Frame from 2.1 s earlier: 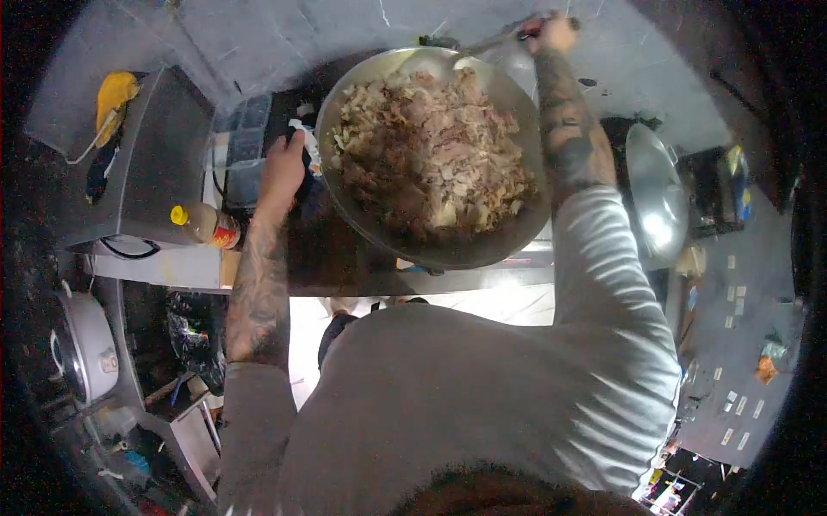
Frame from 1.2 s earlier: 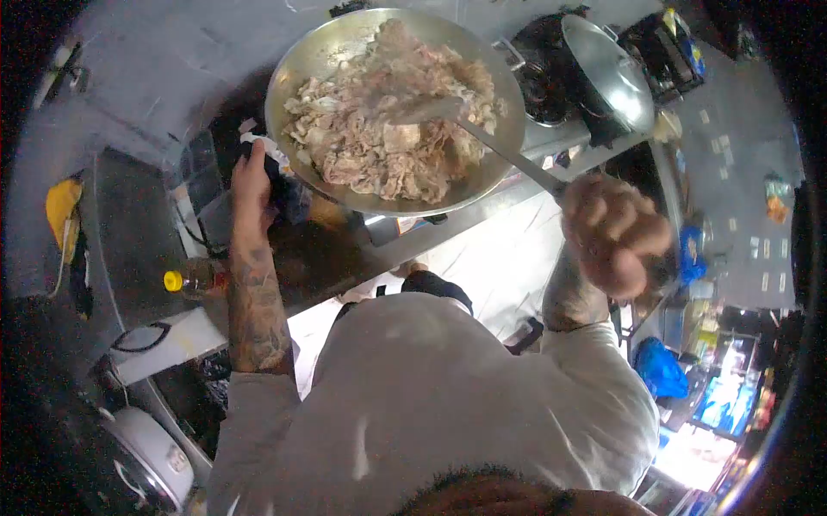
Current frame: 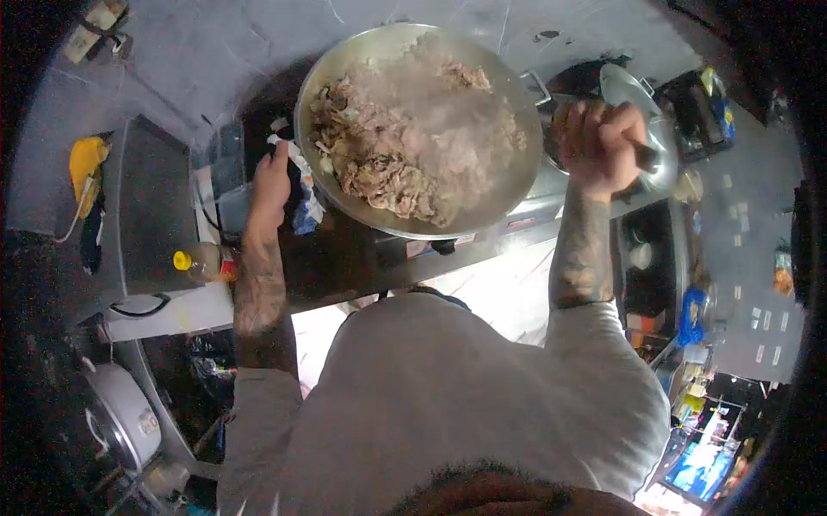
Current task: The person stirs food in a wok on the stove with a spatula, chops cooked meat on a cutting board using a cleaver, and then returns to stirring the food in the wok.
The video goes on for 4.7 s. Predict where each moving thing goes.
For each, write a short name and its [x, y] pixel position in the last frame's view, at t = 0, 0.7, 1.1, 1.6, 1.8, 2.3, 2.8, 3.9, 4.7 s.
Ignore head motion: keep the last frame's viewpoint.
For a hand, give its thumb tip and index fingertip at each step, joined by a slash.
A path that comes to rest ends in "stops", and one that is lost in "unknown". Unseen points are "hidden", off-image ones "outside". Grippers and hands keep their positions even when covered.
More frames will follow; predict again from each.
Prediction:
long metal spatula with dark handle: [543, 125] [531, 92] [542, 52] [436, 31] [407, 27] [448, 101] [467, 167] [418, 231] [507, 18]
blue and white cloth: [300, 186] [299, 181] [294, 183] [301, 176] [298, 173] [301, 179] [302, 185] [319, 215] [307, 186]
left hand: [284, 145]/[275, 158] [285, 140]/[292, 147] [270, 148]/[284, 153] [278, 147]/[278, 155] [280, 148]/[281, 152] [280, 149]/[286, 155] [283, 147]/[298, 149] [295, 179]/[311, 187] [281, 155]/[276, 166]
right hand: [600, 128]/[602, 136] [557, 91]/[564, 92] [642, 36]/[632, 52] outside/[481, 4] outside [520, 92]/[532, 73] [503, 193]/[516, 194] [433, 242]/[441, 252] outside

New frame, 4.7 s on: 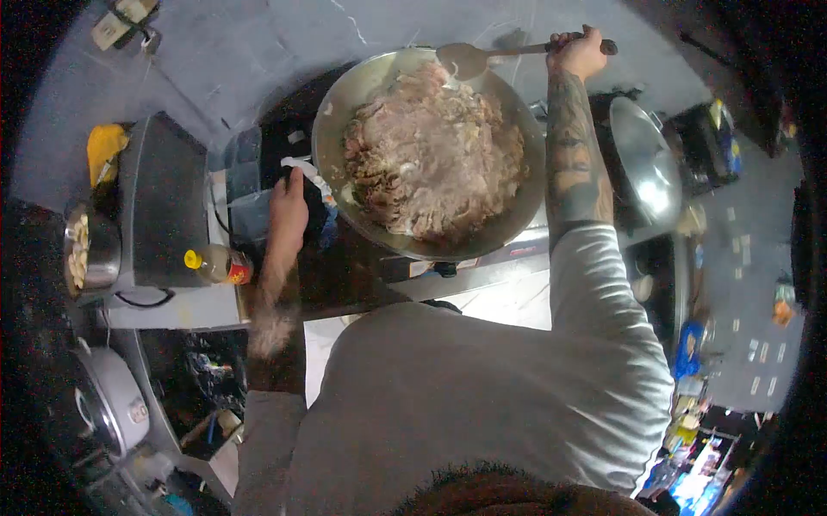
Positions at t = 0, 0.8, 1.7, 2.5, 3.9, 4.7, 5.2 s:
long metal spatula with dark handle: [519, 50] [536, 197] [465, 152] [548, 119] [476, 241] [498, 127] [591, 179]
blue and white cloth: [318, 200] [317, 205] [314, 201] [310, 192] [315, 187] [309, 191] [300, 179]
left hand: [296, 169]/[290, 178] [298, 167]/[299, 170] [297, 161]/[302, 171] [296, 155]/[306, 169] [298, 150]/[303, 154] [298, 146]/[309, 158] [300, 132]/[311, 145]
right hand: [589, 29]/[579, 31] [603, 308]/[607, 294] [489, 188]/[499, 181] [620, 107]/[615, 119] [498, 301]/[507, 305] [549, 119]/[556, 123] [667, 206]/[670, 207]

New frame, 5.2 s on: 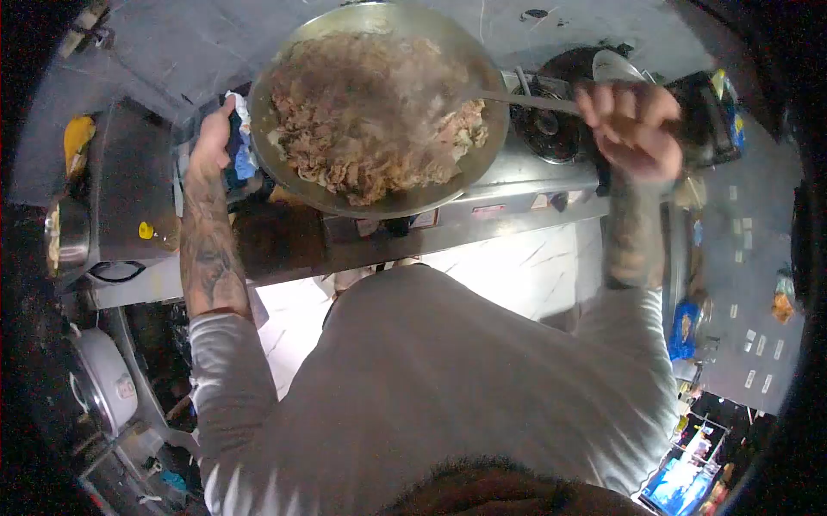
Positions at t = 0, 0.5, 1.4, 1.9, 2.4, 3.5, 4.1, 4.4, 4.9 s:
long metal spatula with dark handle: [527, 101] [441, 140] [443, 167] [529, 160] [508, 146] [435, 180] [447, 178] [523, 210] [411, 171]
blue and white cloth: [240, 142] [251, 126] [253, 130] [252, 135] [248, 137] [258, 149] [270, 153] [273, 176] [277, 189]
left hand: [237, 95]/[251, 107] [253, 83]/[265, 92] [249, 89]/[260, 98] [250, 93]/[263, 103] [247, 92]/[262, 101] [245, 108]/[259, 117] [248, 117]/[261, 123] [247, 143]/[264, 145] [250, 151]/[268, 152]
right hand: [644, 135]/[650, 141] [484, 158]/[497, 170] [478, 177]/[485, 192] [646, 170]/[642, 189] [579, 158]/[570, 178] [528, 207]/[534, 213] [520, 234]/[535, 231] [663, 250]/[652, 260] [471, 170]/[477, 190]

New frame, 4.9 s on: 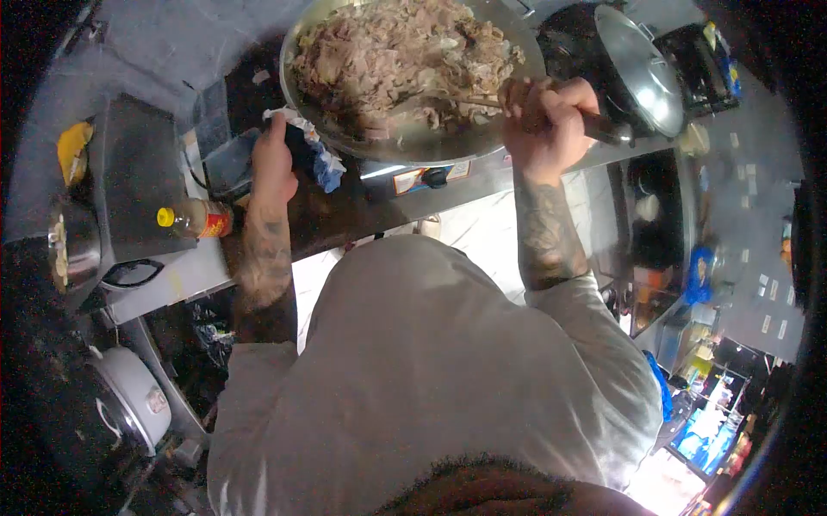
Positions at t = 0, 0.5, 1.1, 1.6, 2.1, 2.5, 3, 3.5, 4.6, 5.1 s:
large metal wok: [411, 67] [406, 66] [400, 69] [411, 68] [429, 64] [421, 71] [408, 68] [391, 70] [418, 71] [428, 69]
long metal spatula with dark handle: [485, 103] [453, 90] [354, 56] [338, 39] outside [567, 35] [497, 28] outside [557, 25] [487, 15]
blue and white cloth: [313, 151] [313, 151] [303, 149] [297, 139] [298, 147] [292, 153] [288, 142] [286, 128] stops
left hand: [281, 114]/[299, 114] [280, 115]/[300, 115] [275, 123]/[296, 125] [268, 114]/[289, 113] [272, 112]/[290, 128] [268, 112]/[274, 136] [260, 103]/[278, 109] [253, 101]/[274, 101] [260, 106]/[271, 115] [264, 93]/[281, 102]
right hand: [543, 99]/[548, 118] [534, 94]/[539, 107] outside [335, 32]/[327, 31] outside [646, 11]/[644, 18] outside/[536, 13] outside [651, 12]/[646, 29] outside

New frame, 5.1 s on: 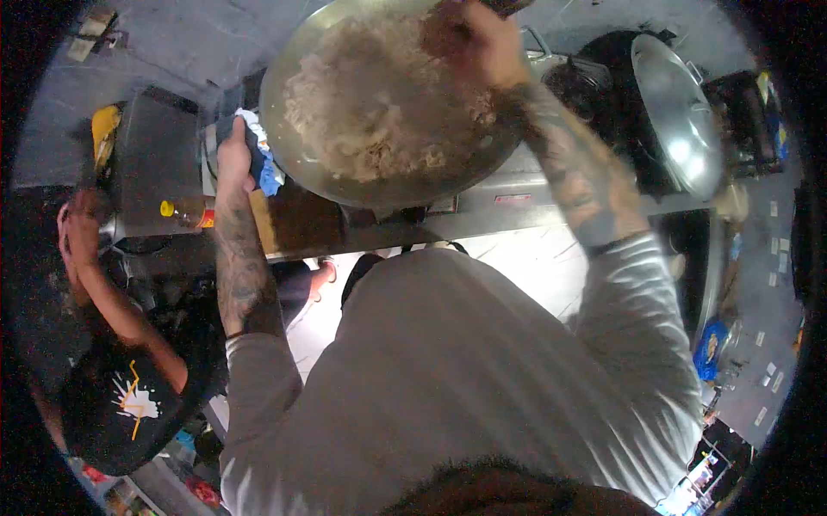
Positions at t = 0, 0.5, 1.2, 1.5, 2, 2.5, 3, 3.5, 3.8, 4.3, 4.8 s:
large metal wok: [394, 98] [390, 99] [379, 88] [368, 88] [369, 96] [351, 116] [348, 116] [356, 119] [365, 110] [377, 119] [370, 123]
long metal spatula with dark handle: [439, 39] [565, 46] [441, 20] [476, 77] [535, 56] [556, 152] [543, 197] [552, 184] [533, 161] [512, 164] [480, 158]
blue and white cloth: [261, 152] [258, 151] [260, 148] [274, 176] [281, 186] [289, 174] [250, 213] [266, 195] [303, 202] [351, 229] [349, 233]
left hand: [240, 116]/[260, 123] [240, 113]/[255, 126] [238, 116]/[259, 119] [248, 138]/[265, 145] [252, 175]/[266, 168] [288, 194]/[290, 171] [250, 230]/[242, 212] [271, 213]/[279, 192] [306, 220]/[315, 206] [349, 243]/[356, 226] [345, 243]/[350, 230]
right hand: outside/[493, 10] [668, 31]/[665, 57] outside [550, 85]/[530, 40] [627, 92]/[582, 56] [655, 205]/[617, 156] [635, 274]/[614, 223] [652, 247]/[623, 201] [611, 215]/[588, 180] [568, 193]/[543, 169] [512, 195]/[505, 169]

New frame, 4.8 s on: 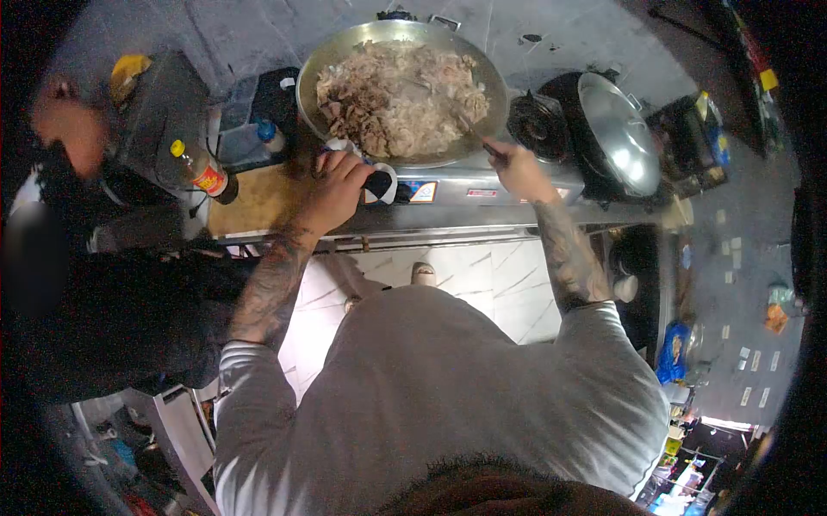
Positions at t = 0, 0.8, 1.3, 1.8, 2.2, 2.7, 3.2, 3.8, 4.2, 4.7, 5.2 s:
long metal spatula with dark handle: [473, 133] [496, 86] [465, 136] [440, 113] [483, 93] [491, 87] [497, 104] [484, 113] [480, 110] [488, 105] [474, 137]
right hand: [496, 159]/[490, 143] [554, 102]/[527, 85] [495, 166]/[489, 150] [465, 123]/[463, 115] [526, 85]/[509, 75] [529, 101]/[521, 93] [540, 110]/[522, 99] [514, 130]/[503, 118] [512, 127]/[497, 116] [526, 122]/[513, 111] [495, 147]/[481, 139]

